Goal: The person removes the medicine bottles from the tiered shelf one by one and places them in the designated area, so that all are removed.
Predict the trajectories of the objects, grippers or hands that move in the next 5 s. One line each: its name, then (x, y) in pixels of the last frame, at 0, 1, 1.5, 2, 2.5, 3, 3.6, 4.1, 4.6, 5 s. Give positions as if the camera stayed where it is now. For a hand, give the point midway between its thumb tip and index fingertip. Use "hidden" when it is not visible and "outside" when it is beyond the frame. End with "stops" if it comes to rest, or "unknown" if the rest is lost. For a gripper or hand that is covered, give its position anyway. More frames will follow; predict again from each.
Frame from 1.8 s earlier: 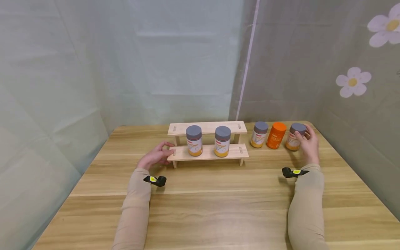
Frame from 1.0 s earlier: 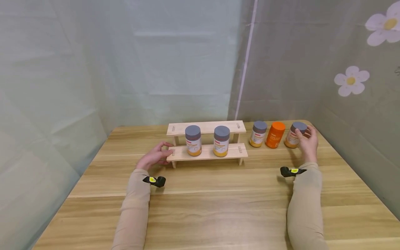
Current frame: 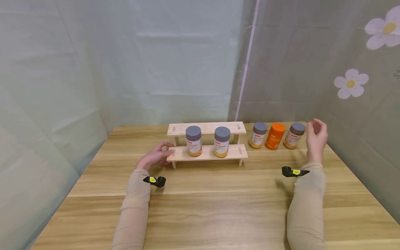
right hand: (306, 121) (282, 116) (273, 116) (265, 118) (255, 120) (248, 122) (241, 124) (237, 124) (226, 128) (220, 132)

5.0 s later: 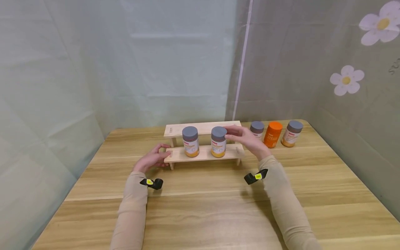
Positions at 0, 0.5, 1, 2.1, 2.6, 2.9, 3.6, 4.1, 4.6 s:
grey-capped white and yellow medicine bottle: (218, 142) (218, 142) (218, 141) (244, 131) (253, 132) (256, 135) (259, 142) (258, 145) (259, 146)
right hand: (217, 132) (212, 134) (211, 134) (240, 122) (249, 123) (252, 126) (254, 135) stops

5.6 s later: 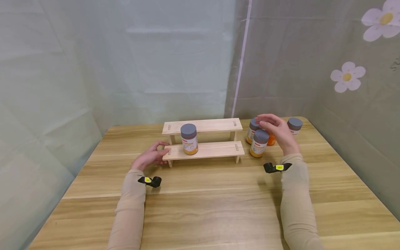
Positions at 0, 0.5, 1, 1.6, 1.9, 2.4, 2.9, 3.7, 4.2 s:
right hand: (253, 120) (249, 117) (239, 120) (226, 123) (220, 125) (211, 129) (198, 136) (184, 136) (178, 138)

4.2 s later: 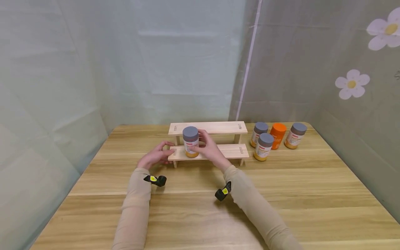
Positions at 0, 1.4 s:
grey-capped white and yellow medicine bottle: (191, 142) (207, 136)
right hand: (184, 138) (200, 133)

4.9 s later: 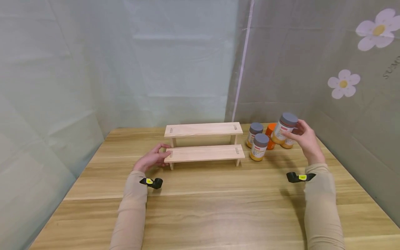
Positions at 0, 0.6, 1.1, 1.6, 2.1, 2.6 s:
grey-capped white and yellow medicine bottle: (284, 128) (281, 138) (279, 143) (278, 147) stops
right hand: (280, 126) (276, 135) (275, 141) (274, 144) stops

